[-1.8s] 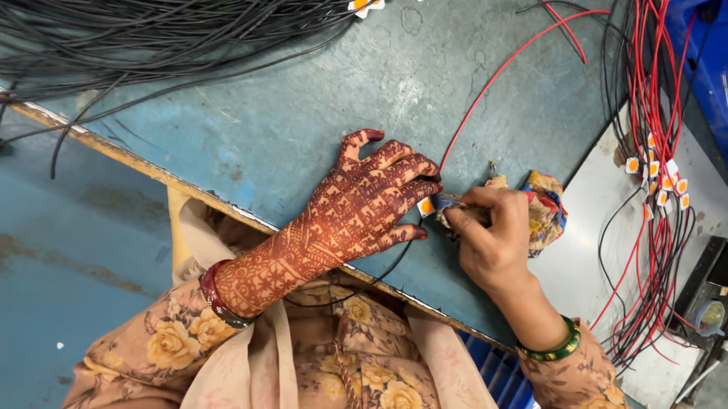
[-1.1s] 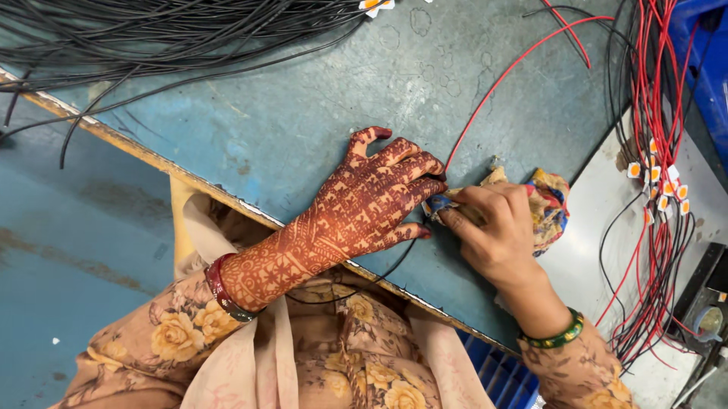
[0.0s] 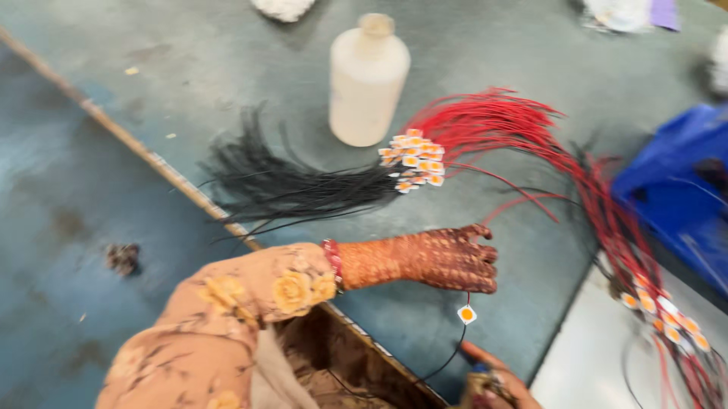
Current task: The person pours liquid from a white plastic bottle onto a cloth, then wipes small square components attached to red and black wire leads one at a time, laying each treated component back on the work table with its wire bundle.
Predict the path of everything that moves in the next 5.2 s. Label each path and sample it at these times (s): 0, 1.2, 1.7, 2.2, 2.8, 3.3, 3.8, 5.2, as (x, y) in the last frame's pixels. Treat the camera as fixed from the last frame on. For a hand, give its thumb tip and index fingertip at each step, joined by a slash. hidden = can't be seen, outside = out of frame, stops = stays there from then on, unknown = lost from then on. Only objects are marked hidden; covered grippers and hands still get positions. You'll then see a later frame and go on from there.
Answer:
multicolored patterned cloth: (485, 390) outside outside (480, 400) (477, 387) (459, 377) stops
square LED with red and black leads: hidden hidden hidden (390, 157) (428, 298) (434, 303) stops
left hand: (475, 276)/(488, 276) (598, 218)/(631, 202) (409, 161)/(408, 142) (383, 163)/(380, 154) (407, 326)/(412, 309) (404, 330)/(420, 316) (407, 336)/(423, 318) (420, 336)/(431, 313)
right hand: (459, 378)/(447, 345) outside outside/(489, 377) (508, 357)/(512, 348) (506, 354)/(510, 334) (461, 327)/(442, 308) (467, 337)/(446, 318) (473, 336)/(448, 309)

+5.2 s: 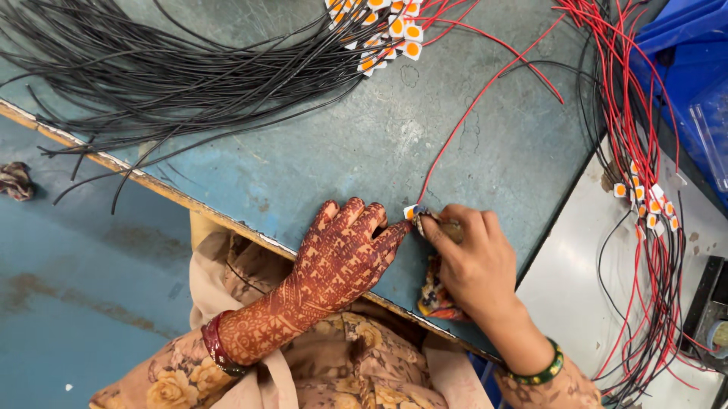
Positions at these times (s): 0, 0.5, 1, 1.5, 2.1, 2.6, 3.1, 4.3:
multicolored patterned cloth: (438, 291) (453, 269) (459, 272) (460, 270) (470, 262) (460, 271) (465, 258) (449, 284)
right hand: (449, 243)/(422, 218) (446, 215)/(441, 199) (433, 212)/(428, 194) (437, 210)/(432, 194) (434, 203)/(439, 189) (433, 213)/(432, 196) (441, 201)/(444, 199) (446, 218)/(438, 207)

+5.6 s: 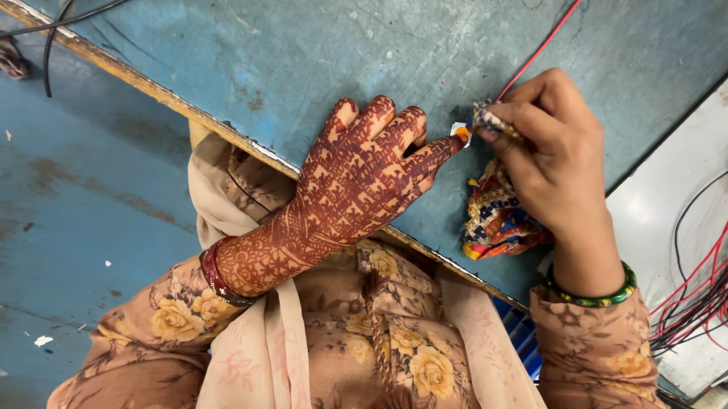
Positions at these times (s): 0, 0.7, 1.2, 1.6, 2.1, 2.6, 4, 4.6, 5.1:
multicolored patterned cloth: (498, 216) (514, 206) (527, 197) (538, 171) (529, 173) (522, 182) (535, 173) (524, 189) (535, 167)
square LED with red and black leads: (461, 134) (463, 133) (463, 128) (466, 124) (468, 124) (463, 123) (465, 126) (463, 123) (462, 119)
left hand: (426, 171)/(456, 135) (429, 173)/(459, 135) (430, 163)/(459, 128) (433, 157)/(464, 122) (436, 152)/(459, 120) (431, 149)/(453, 121) (432, 151)/(455, 123) (433, 148)/(456, 121) (431, 142)/(458, 117)
right hand: (496, 132)/(491, 113) (517, 122)/(512, 107) (495, 122)/(494, 98) (487, 112)/(490, 69) (494, 101)/(476, 86) (495, 109)/(486, 96) (496, 107)/(482, 83) (500, 103)/(498, 89) (485, 97)/(502, 78)

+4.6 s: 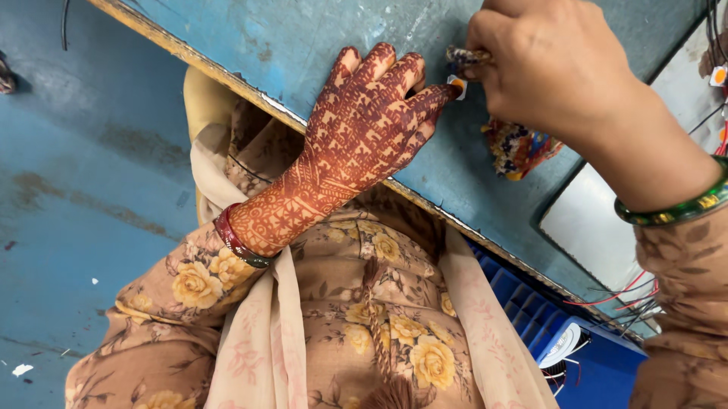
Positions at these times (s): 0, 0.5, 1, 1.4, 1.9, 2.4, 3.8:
multicolored patterned cloth: (518, 145) (525, 129) (520, 138) (531, 97) (565, 117) (566, 119) (451, 270)
square LED with red and black leads: (456, 86) (454, 84) (456, 86) (455, 84) (444, 91) (443, 91) (508, 92)
left hand: (429, 115)/(450, 85) (427, 109)/(451, 81) (430, 112)/(449, 84) (428, 111)/(452, 83) (430, 123)/(424, 107) (429, 125)/(423, 108) (495, 115)/(489, 86)
right hand: (489, 66)/(486, 52) (474, 66)/(489, 48) (488, 67)/(490, 55) (512, 36)/(530, 20) (452, 74)/(480, 69) (447, 81)/(477, 78) (448, 233)/(436, 225)

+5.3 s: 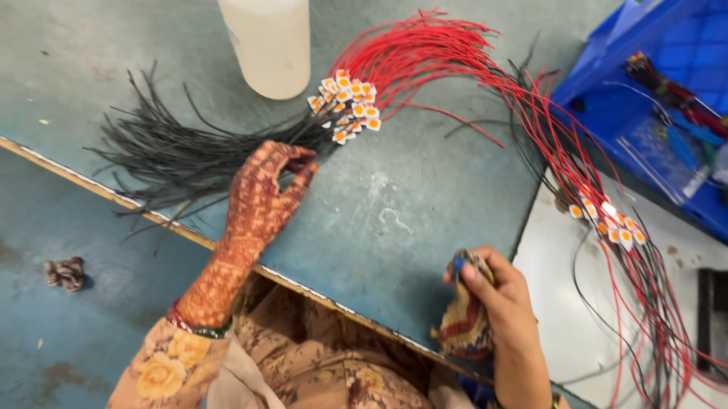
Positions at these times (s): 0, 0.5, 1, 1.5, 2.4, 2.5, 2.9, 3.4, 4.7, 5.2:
multicolored patterned cloth: (464, 315) (466, 323) (465, 317) (467, 318) (508, 316) (511, 312) (471, 319) (470, 320) (468, 296) (466, 317)
square LED with red and black leads: hidden hidden (340, 111) (406, 251) (408, 248) (409, 250) (409, 247) (406, 237) (408, 236) (415, 248)
left hand: (312, 170)/(309, 157) (328, 103)/(320, 95) (331, 116)/(329, 108) (382, 292)/(394, 275) (383, 293)/(396, 274) (383, 293)/(395, 275) (386, 287)/(395, 273) (400, 280)/(401, 249) (404, 275)/(405, 242) (405, 280)/(416, 242)
right hand: (463, 268)/(458, 267) (468, 296)/(474, 288) (464, 283)/(469, 276) (477, 263)/(480, 245) (441, 277)/(410, 251) (444, 270)/(415, 244) (450, 251)/(422, 228) (445, 259)/(428, 237) (463, 226)/(444, 203) (438, 256)/(428, 242)

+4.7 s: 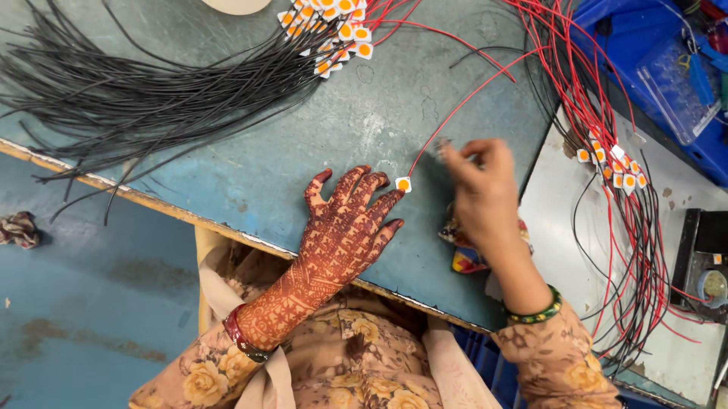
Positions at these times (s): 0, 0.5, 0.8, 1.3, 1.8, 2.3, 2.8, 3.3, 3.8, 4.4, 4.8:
multicolored patterned cloth: (464, 244) (461, 265) (461, 266) (463, 268) (467, 285) (508, 263) (462, 271) (464, 288) (465, 284) (466, 278) (469, 277)
square LED with red and black leads: (403, 184) (411, 198) (410, 198) (414, 205) (417, 207) (416, 205) (416, 207) (417, 207) stops
left hand: (398, 226)/(399, 191) (400, 231)/(412, 192) (405, 234)/(417, 174) (409, 245)/(421, 186) (411, 248)/(422, 187) (412, 246)/(421, 187) (413, 248)/(422, 188) (414, 249)/(424, 188) (416, 249)/(426, 188) (419, 248)/(427, 189) (421, 247)/(427, 186)
right hand: (461, 172)/(442, 147) (433, 205)/(423, 189) (434, 209)/(420, 192) (455, 218)/(446, 200) (428, 226)/(428, 209) (421, 223)/(423, 209) (443, 209)/(447, 198) (432, 228)/(432, 214) (437, 221)/(438, 210) (437, 218)/(437, 205) (444, 215)/(444, 202)

